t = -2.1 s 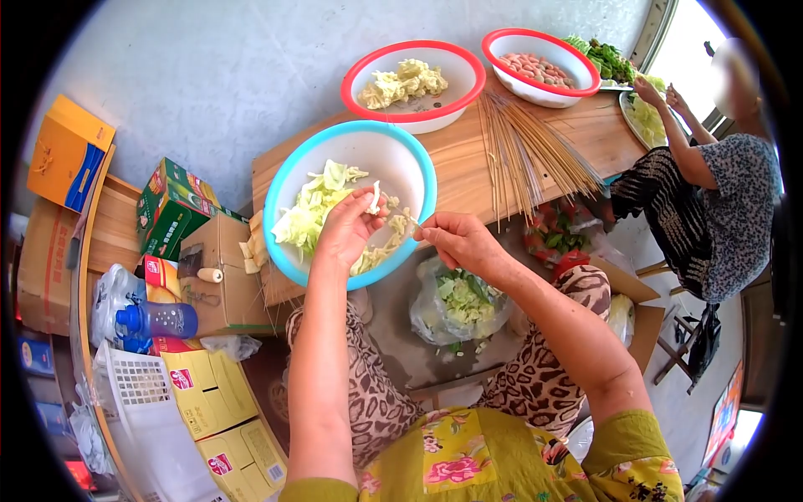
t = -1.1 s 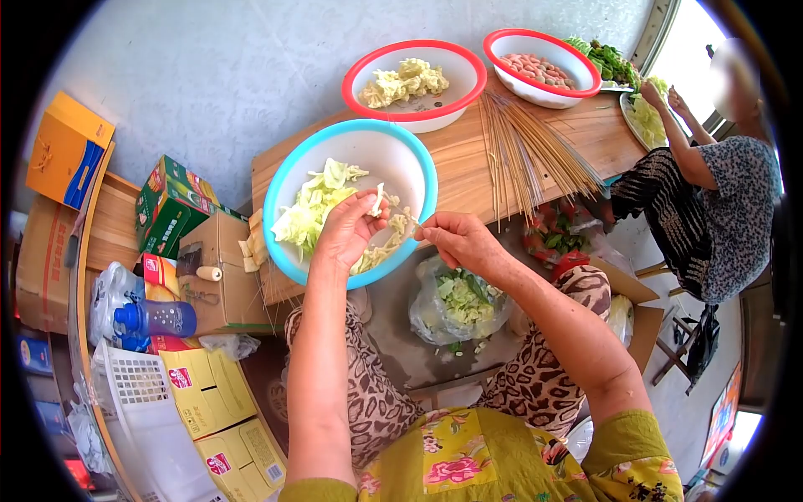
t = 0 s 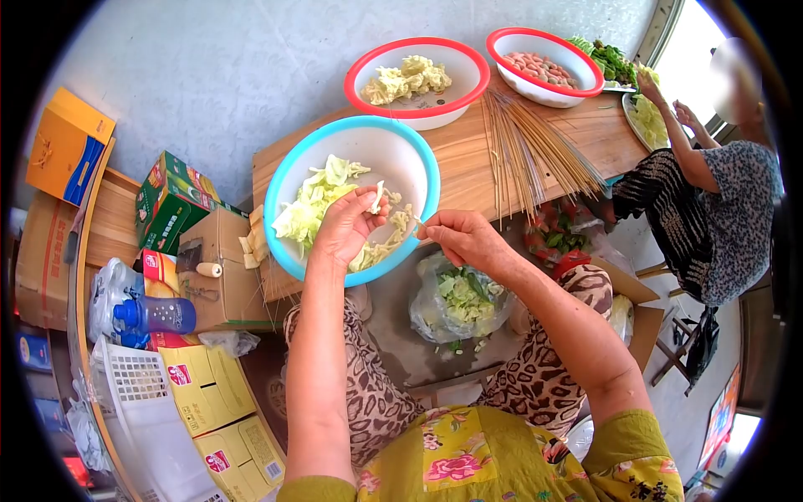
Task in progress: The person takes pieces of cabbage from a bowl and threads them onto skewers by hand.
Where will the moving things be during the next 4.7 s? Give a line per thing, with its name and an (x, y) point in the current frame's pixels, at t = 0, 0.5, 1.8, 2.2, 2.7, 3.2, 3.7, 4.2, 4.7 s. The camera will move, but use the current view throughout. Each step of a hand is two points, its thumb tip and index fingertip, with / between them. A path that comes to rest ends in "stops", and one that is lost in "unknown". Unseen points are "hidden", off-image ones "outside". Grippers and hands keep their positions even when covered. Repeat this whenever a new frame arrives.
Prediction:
thin bamboo skewer: (415, 220) (415, 219) (412, 221) (412, 220) (413, 219) (414, 220) (416, 219) (428, 189) (446, 188)
small white cabbage strip: (378, 197) (377, 198) (374, 195) (373, 194) (374, 194) (378, 196) (411, 221) (430, 199) (447, 197)
left hand: (371, 194)/(378, 189) (371, 196)/(378, 190) (370, 196)/(374, 190) (368, 195)/(371, 189) (369, 195)/(371, 189) (372, 200)/(373, 192) (402, 213)/(404, 208) (398, 227)/(402, 221) (396, 243)/(396, 237)
right hand: (429, 229)/(421, 239) (429, 230)/(421, 240) (427, 228)/(419, 240) (427, 229)/(419, 241) (426, 227)/(417, 238) (428, 230)/(422, 242) (425, 225)/(419, 237) (449, 207)/(439, 217) (464, 207)/(454, 219)

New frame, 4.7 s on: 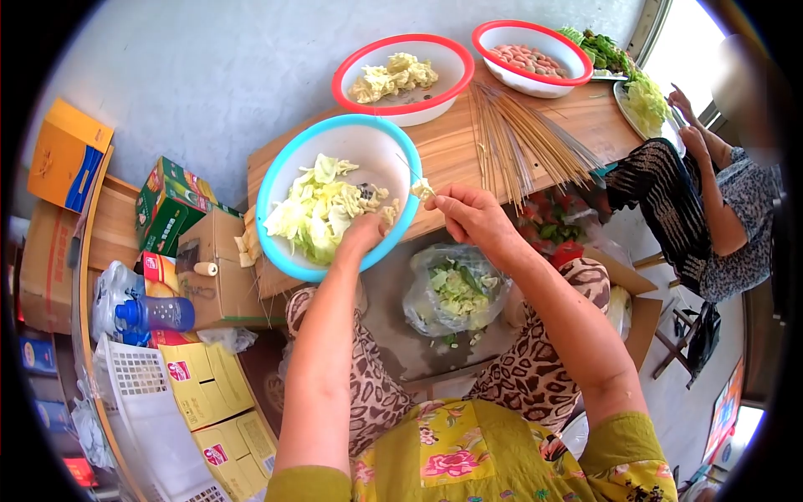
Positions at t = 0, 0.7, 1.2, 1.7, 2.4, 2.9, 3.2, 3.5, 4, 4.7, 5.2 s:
thin bamboo skewer: (420, 181) (403, 195) (396, 206) (389, 211) (387, 211) (385, 211) (384, 211) (384, 211) (385, 211) (386, 208) (398, 196)
small white cabbage strip: (422, 190) (403, 198) (395, 206) (387, 210) (384, 210) (381, 210) (381, 210) (381, 210) (381, 210) (383, 208) hidden
small pale cabbage piece: hidden (356, 205) (357, 203) (358, 194) (358, 190) (357, 187) (356, 186) (356, 184) (358, 183) (371, 183) (390, 190)
left hand: (384, 238)/(384, 232) (352, 190)/(357, 188) (355, 189)/(353, 181) (360, 192)/(359, 183) (364, 196)/(357, 188) (364, 195)/(355, 179) (363, 196)/(355, 177) (363, 194)/(355, 175) (362, 195)/(356, 174) (372, 197)/(367, 177) (376, 194)/(380, 173)
right hand: (439, 199)/(430, 211) (421, 207)/(413, 218) (414, 215)/(408, 225) (405, 220)/(400, 232) unknown

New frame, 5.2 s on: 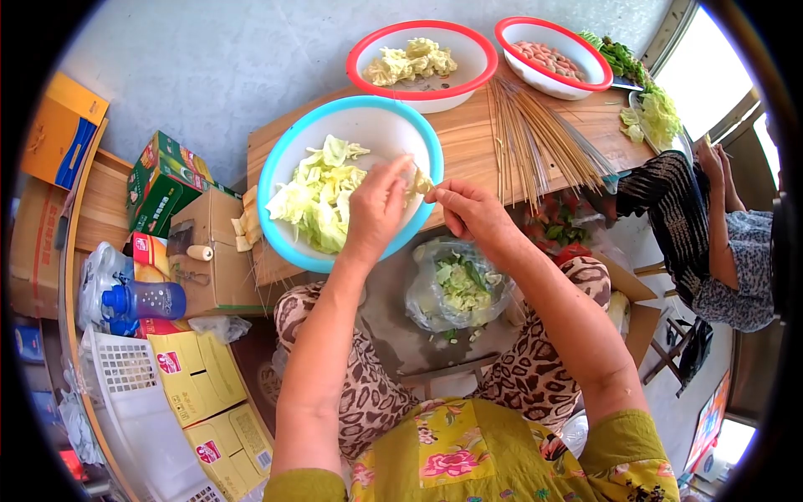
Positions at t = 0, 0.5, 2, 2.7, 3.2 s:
thin bamboo skewer: (424, 187) (450, 181) (421, 195) stops
small pale cabbage piece: (415, 179) (448, 180) (418, 192) stops
left hand: (399, 183)/(406, 160) (394, 213)/(403, 208) (379, 168)/(380, 159) (385, 169)/(374, 163) (388, 171)/(378, 165)
right hand: (440, 192)/(431, 204) (466, 192)/(455, 204) (437, 205)/(430, 217) (434, 206)/(425, 217) (432, 205)/(422, 215)

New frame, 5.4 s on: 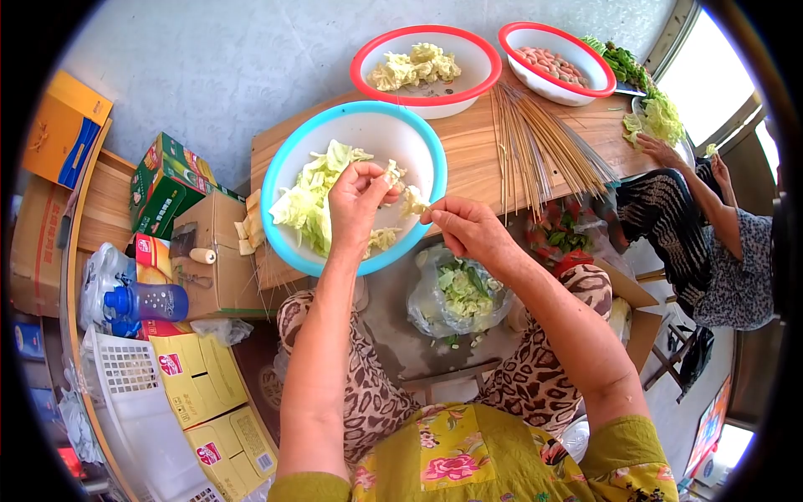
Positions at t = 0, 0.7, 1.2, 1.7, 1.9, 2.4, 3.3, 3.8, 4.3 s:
thin bamboo skewer: (419, 203) (424, 202) (425, 202) (424, 202) (428, 202) (456, 170) (466, 161) (439, 195) (417, 208)
crinkled pale cabbage piece: (394, 174) (409, 187) (413, 194) (407, 200) (417, 206) (448, 166) (458, 158) (429, 193) (405, 205)
left hand: (387, 177)/(383, 173) (401, 187)/(398, 181) (401, 180)/(409, 173) (400, 181)/(406, 178) (413, 188)/(420, 185) (347, 174)/(351, 170) (390, 190)/(397, 182) (364, 170)/(373, 162) (352, 164)/(362, 161)
right hand: (435, 215)/(428, 226) (439, 209)/(429, 223) (443, 200)/(429, 216) (440, 212)/(430, 223) (441, 209)/(432, 221) (472, 180)/(461, 191) (481, 171)/(471, 182) (456, 202)/(446, 214) (437, 215)/(433, 228)

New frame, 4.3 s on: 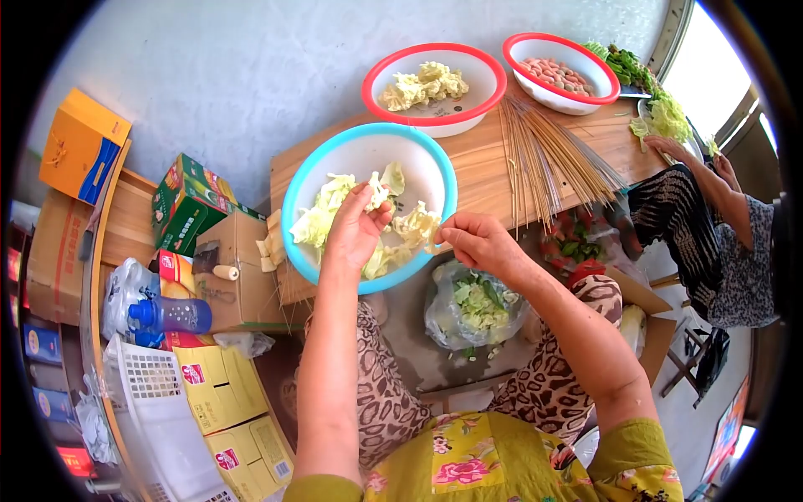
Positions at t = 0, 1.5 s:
left hand: (365, 187)/(375, 184) (383, 188)/(389, 179)

